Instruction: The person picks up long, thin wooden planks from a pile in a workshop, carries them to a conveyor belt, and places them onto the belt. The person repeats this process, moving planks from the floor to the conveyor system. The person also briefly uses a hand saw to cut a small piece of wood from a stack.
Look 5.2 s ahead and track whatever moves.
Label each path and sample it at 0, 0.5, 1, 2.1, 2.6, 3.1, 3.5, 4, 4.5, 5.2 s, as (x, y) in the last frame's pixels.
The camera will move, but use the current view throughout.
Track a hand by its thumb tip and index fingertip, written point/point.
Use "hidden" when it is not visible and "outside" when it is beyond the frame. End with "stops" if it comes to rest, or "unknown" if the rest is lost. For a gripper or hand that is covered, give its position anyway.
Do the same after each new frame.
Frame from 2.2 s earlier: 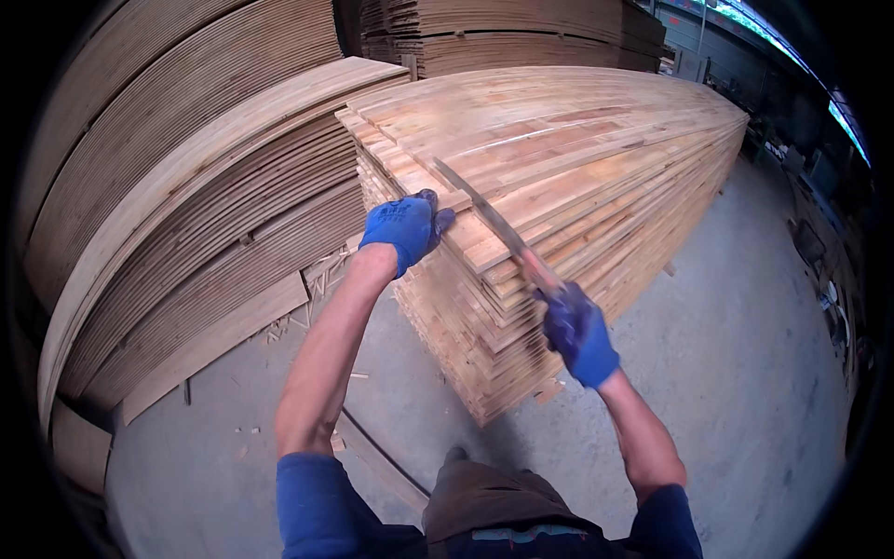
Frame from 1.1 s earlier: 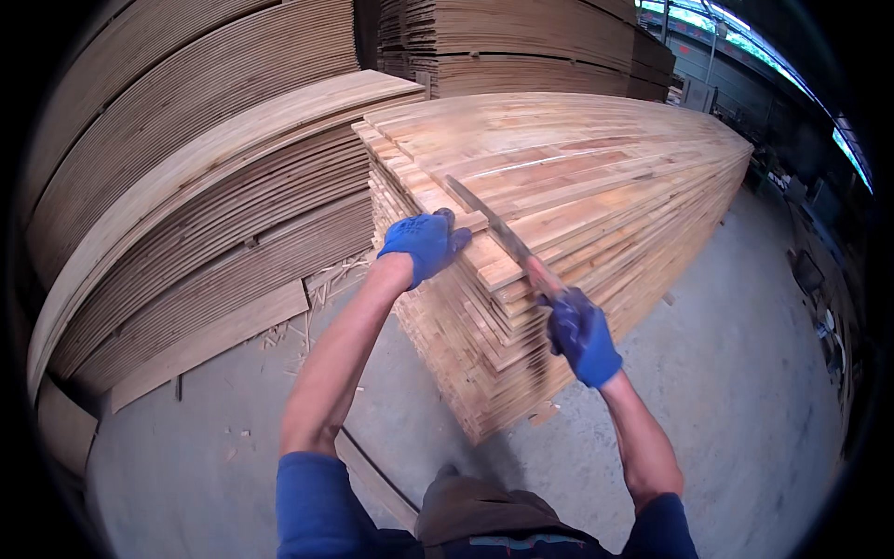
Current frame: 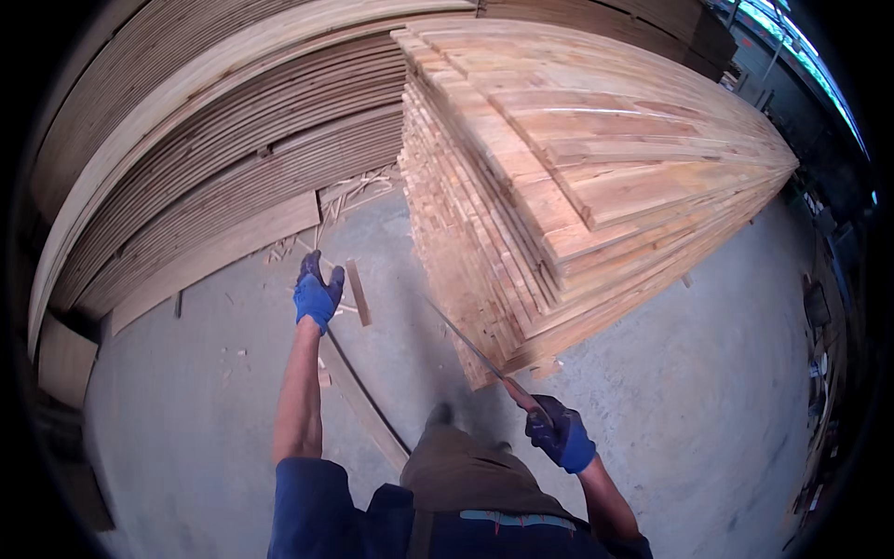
hand saw with wooden handle: (492, 368) (409, 381) (368, 286) hidden hidden hidden hidden hidden hidden hidden
long thin wooden plank: hidden hidden hidden hidden hidden (773, 159) (784, 171) (778, 210) (793, 222) (794, 218)
left hand: (337, 271)/(318, 259) (423, 390)/(448, 395) (348, 278)/(378, 285) (516, 423)/(509, 429) (761, 251)/(760, 238) (759, 155)/(749, 147) (770, 171)/(769, 168) (762, 269)/(761, 268) (785, 239)/(782, 240) (788, 235)/(786, 236)
right hand: (530, 420)/(526, 406) (444, 407)/(445, 390) (527, 450)/(525, 455) (648, 423)/(642, 422) (681, 464)/(675, 467) (734, 408)/(735, 408) (767, 267)/(763, 269) (783, 207)/(781, 206) (789, 233)/(785, 230) (799, 262)/(796, 261)

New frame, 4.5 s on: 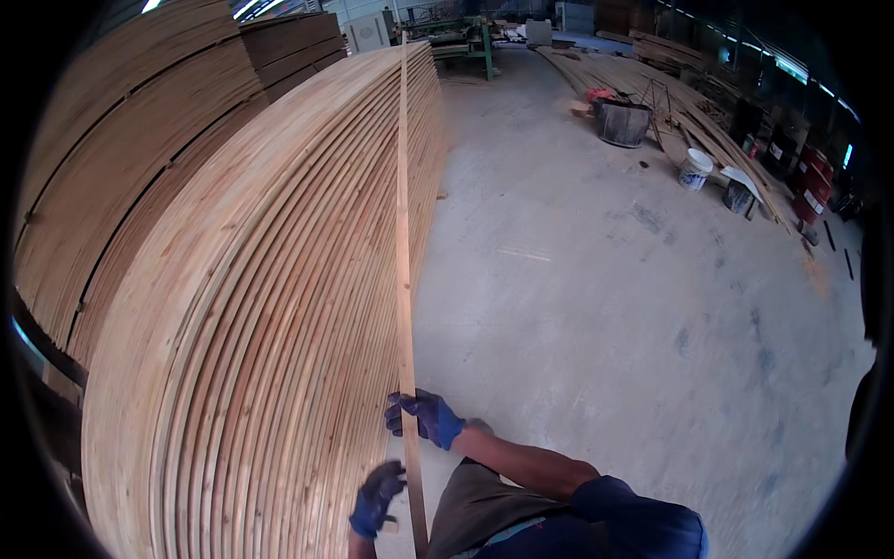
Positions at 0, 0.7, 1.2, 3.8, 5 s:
long thin wooden plank: (405, 300) (453, 174) (497, 163) (528, 49) (528, 40)
left hand: (391, 481)/(396, 465) (463, 255)/(461, 262) (500, 231)/(495, 241) (528, 63)/(528, 64) (531, 51)/(531, 52)
right hand: (404, 398)/(392, 400) (543, 255)/(534, 257) (581, 208)/(581, 214) (566, 77)/(565, 79) (555, 56)/(554, 57)

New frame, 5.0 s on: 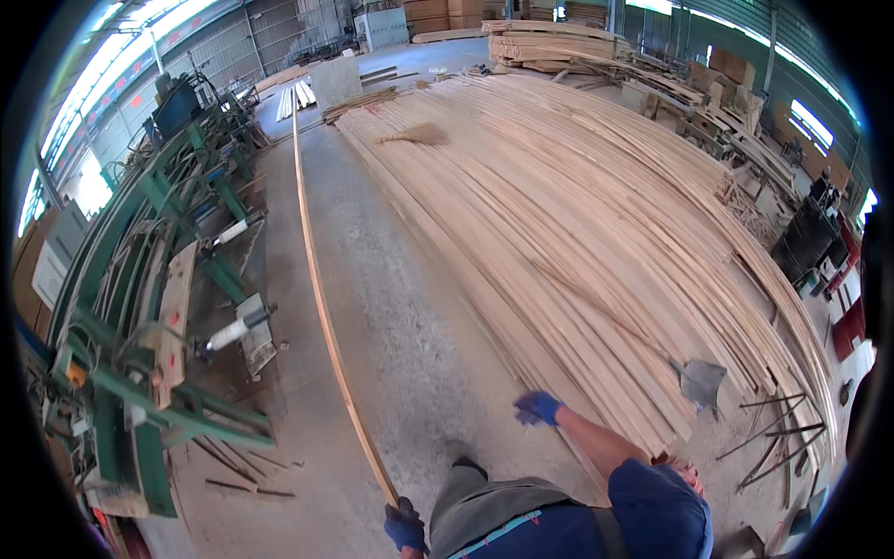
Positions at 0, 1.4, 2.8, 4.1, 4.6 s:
long thin wooden plank: (327, 333) (301, 136) (294, 101) (291, 94) (291, 90)
left hand: (406, 501)/(409, 508) (312, 176)/(312, 179) (298, 117)/(298, 119) (295, 101)/(294, 103) (294, 96)/(294, 97)
right hand: (527, 402)/(523, 410) (411, 190)/(412, 193) (339, 120)/(340, 120) (332, 107)/(331, 108) (303, 95)/(303, 97)

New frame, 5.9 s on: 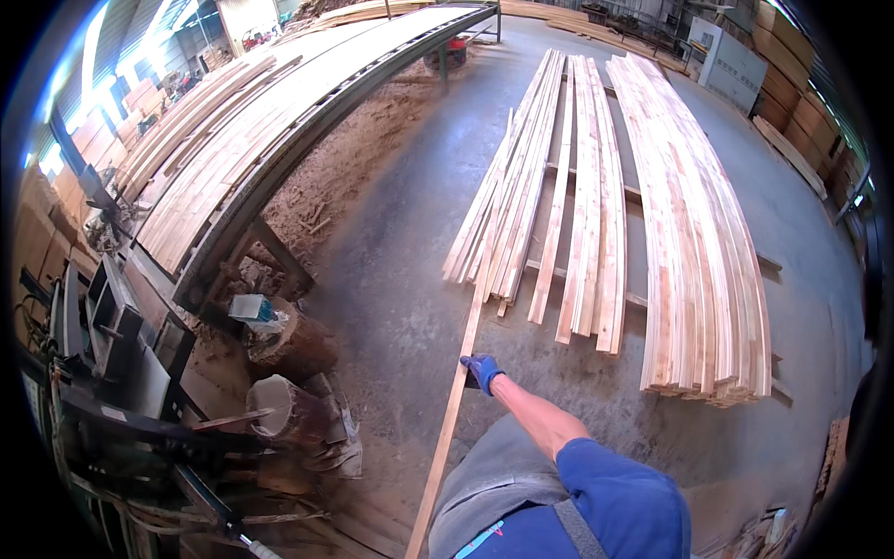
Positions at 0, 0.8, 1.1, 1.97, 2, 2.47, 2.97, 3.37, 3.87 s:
long thin wooden plank: (475, 314) (515, 198) (506, 188) (496, 107) (495, 107) (475, 111) (518, 131) hidden hidden
left hand: outside (443, 506)/(422, 517) (454, 370)/(439, 380) (421, 257)/(404, 263) (422, 250)/(404, 256) (430, 189)/(424, 194) (490, 255)/(484, 254) (605, 325)/(602, 323) (713, 378)/(710, 382)
right hand: (461, 360)/(461, 364) (503, 230)/(499, 236) (483, 289)/(476, 296) (497, 216)/(497, 223) (502, 225)/(503, 232) (579, 350)/(569, 353) (520, 380)/(514, 381) (596, 426)/(593, 423) (606, 475)/(600, 470)

